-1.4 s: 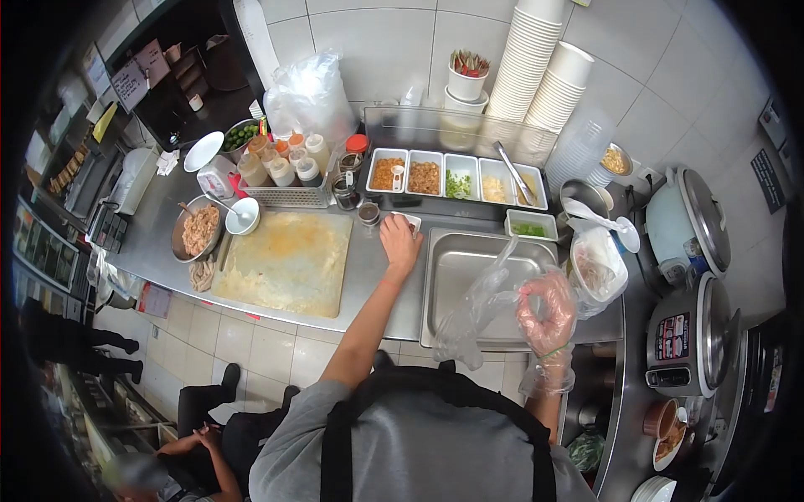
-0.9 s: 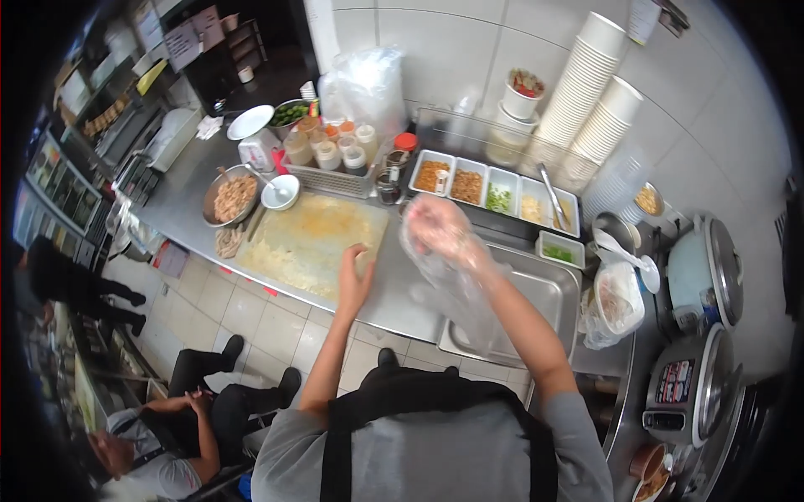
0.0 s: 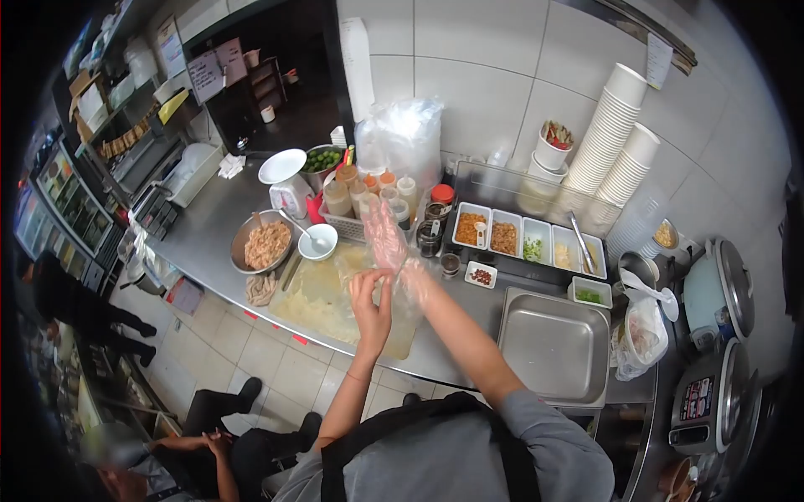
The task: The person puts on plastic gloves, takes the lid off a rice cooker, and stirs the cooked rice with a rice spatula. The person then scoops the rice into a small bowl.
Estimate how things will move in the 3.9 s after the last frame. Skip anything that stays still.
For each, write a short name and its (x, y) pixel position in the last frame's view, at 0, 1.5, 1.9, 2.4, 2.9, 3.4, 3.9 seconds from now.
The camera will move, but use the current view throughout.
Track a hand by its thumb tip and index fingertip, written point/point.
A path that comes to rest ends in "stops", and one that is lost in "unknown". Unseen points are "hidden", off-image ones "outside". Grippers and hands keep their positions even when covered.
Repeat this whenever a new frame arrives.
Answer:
left hand: (389, 283)/(388, 274) (453, 318)/(447, 276) (475, 317)/(448, 272) (468, 291)/(461, 250) (452, 301)/(451, 269) (519, 299)/(498, 229) (351, 333)/(381, 227)
right hand: (381, 221)/(371, 201) (545, 213)/(550, 223) (530, 211)/(542, 208) (498, 250)/(520, 233) (473, 282)/(496, 250) unknown

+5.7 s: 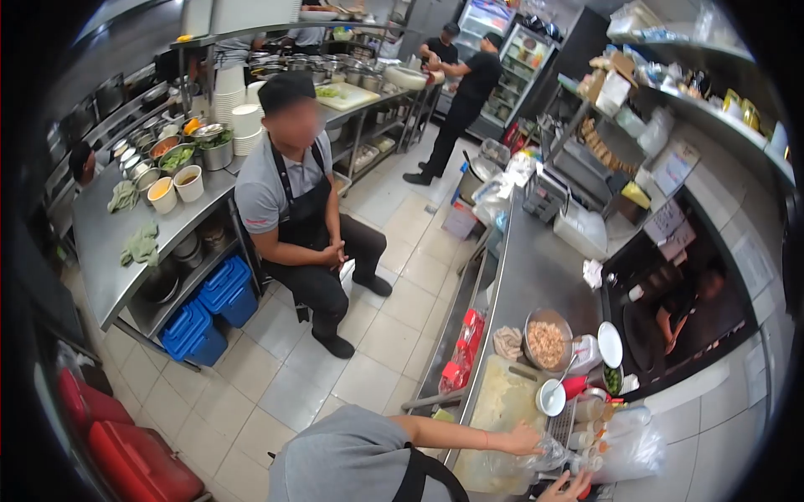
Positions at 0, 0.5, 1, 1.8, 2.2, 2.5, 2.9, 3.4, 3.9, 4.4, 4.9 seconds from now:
clear plastic takeout container: hidden hidden hidden hidden hidden hidden hidden (477, 361) (442, 212) (348, 127) (288, 117)
left hand: (541, 457)/(528, 444) (530, 498)/(547, 481) outside/(567, 489) outside outside outside outside/(457, 487) (424, 407)/(456, 395) (437, 209)/(445, 205) (365, 116)/(366, 114) (312, 124)/(310, 120)

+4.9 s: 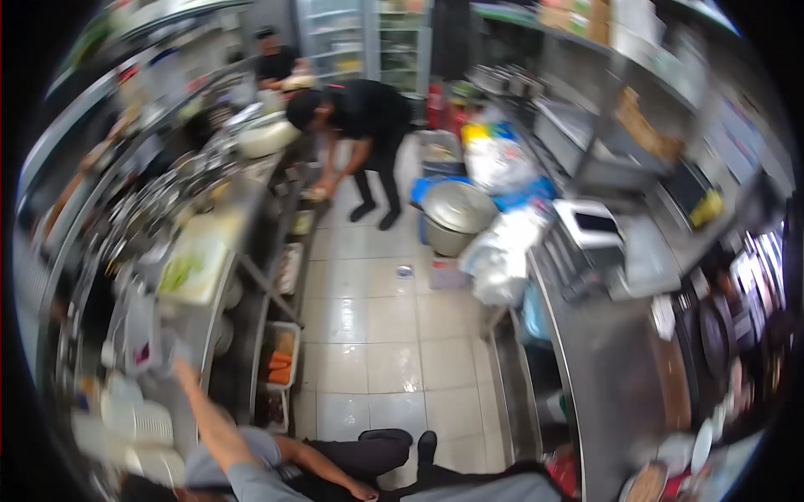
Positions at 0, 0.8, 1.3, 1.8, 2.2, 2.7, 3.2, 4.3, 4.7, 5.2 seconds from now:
left hand: (194, 365)/(187, 357) outside outside unknown
right hand: (531, 471)/(528, 475) outside unknown

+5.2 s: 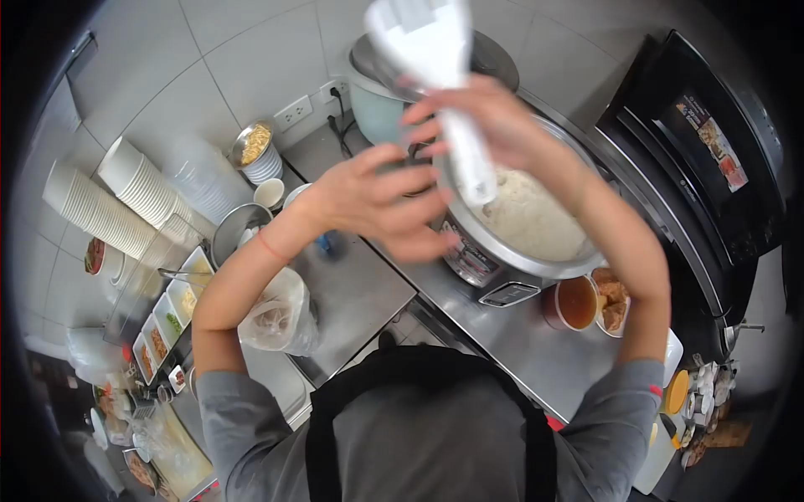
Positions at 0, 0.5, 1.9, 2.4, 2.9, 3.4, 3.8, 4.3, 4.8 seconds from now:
white slotted rice spatula: (440, 82) (536, 133) (330, 169) (355, 212) (341, 173) (278, 123) (311, 113) (319, 150) (311, 127)
blue mug: (325, 240) (322, 233) (314, 234) (314, 231) (309, 226) (304, 221) stops
shallow white saucer: (299, 197) (294, 204) (298, 202) (295, 202) (277, 185) (277, 185) (277, 185) hidden hidden
cream ceramic mug: (269, 193) (269, 193) (273, 187) (266, 150) (314, 224) (327, 245) stops
small steel bowl of yellow strips: (253, 143) (253, 143) (253, 143) (253, 143) (253, 143) (252, 145) (271, 143) (293, 189) (294, 190)
stack of small white bowls: (264, 167) (264, 167) (264, 167) (264, 167) (264, 167) (264, 167) (264, 167) (257, 157) (279, 148)
left hand: (424, 217)/(431, 207) (323, 228)/(332, 207) (258, 184)/(259, 184) (250, 148)/(249, 147) (304, 213)/(301, 209) (320, 233)/(320, 226) (260, 197)/(261, 197) (249, 162)/(244, 170) (267, 158)/(261, 149)
right hand: (421, 92)/(399, 95) (566, 149)/(570, 136) (323, 196)/(331, 192) (331, 206)/(333, 213) (324, 189)/(325, 195) (259, 136)/(271, 135) (293, 132)/(298, 126) (303, 164)/(315, 161) (291, 134)/(304, 137)

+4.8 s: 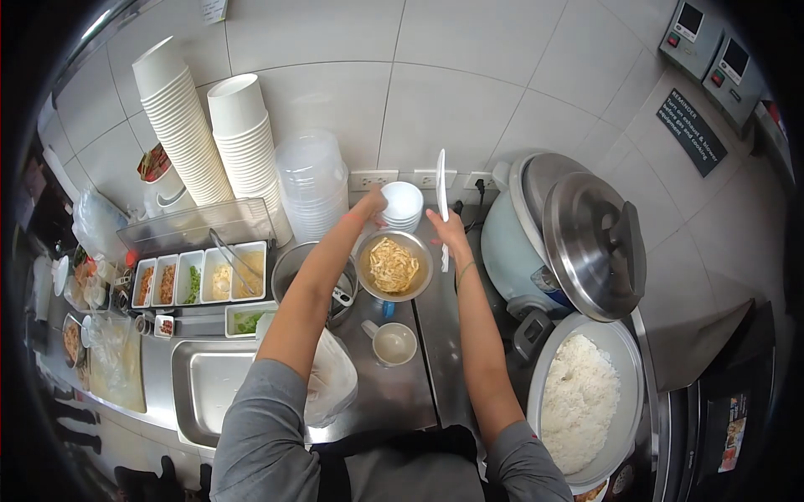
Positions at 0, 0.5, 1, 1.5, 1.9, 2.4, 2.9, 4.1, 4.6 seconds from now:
white slotted rice spatula: (442, 207) (469, 255) (437, 264) (457, 240) (454, 210) (462, 229) (470, 234) (499, 295) (503, 297)
blue mug: (388, 307) (388, 307) (386, 292) (383, 265) (384, 261) (383, 238) stops
small steel bowl of yellow strips: (393, 266) (393, 266) (387, 250) (382, 228) (382, 223) (381, 201) stops
stack of small white bowls: (401, 205) (425, 215) (425, 215) (425, 215) (425, 215) (428, 235) (433, 244) stops
left hand: (384, 207)/(384, 191) (406, 235)/(396, 220) (372, 236)/(371, 237) (359, 221)/(370, 226) (359, 224)/(368, 222) (359, 205)/(365, 205) (371, 275)/(365, 256) (367, 292)/(378, 275) (384, 263)/(386, 249)
right hand: (426, 211)/(435, 221) (452, 253)/(450, 257) (426, 262)/(414, 261) (440, 235)/(446, 243) (434, 219)/(446, 219) (442, 240)/(455, 238) (449, 243)/(467, 246) (478, 305)/(493, 295) (474, 319)/(485, 310)

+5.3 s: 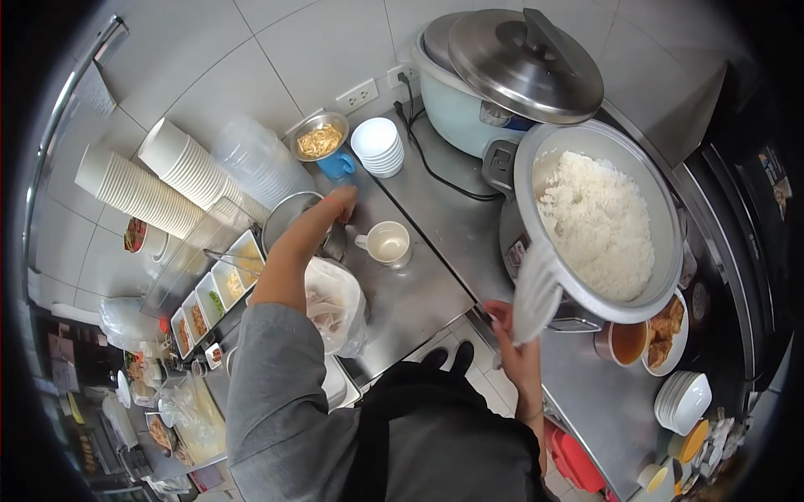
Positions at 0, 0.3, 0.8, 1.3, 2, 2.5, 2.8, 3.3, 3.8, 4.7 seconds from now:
white slotted rice spatula: (530, 301) (571, 400) (593, 493) outside outside outside outside outside (728, 284) (618, 170)
small scrap of plastic and greens: hidden (351, 182) (585, 439) outside outside hidden hidden hidden hidden hidden
left hand: (341, 222)/(341, 215) (355, 187)/(352, 182) (583, 433)/(595, 432) outside outside outside outside (512, 474)/(514, 461) (584, 386)/(584, 368) (606, 320)/(592, 285)
right hand: (495, 326)/(499, 315) (528, 400)/(532, 400) (565, 498)/(573, 494) outside outside outside outside outside (720, 293)/(726, 274) (611, 175)/(614, 177)

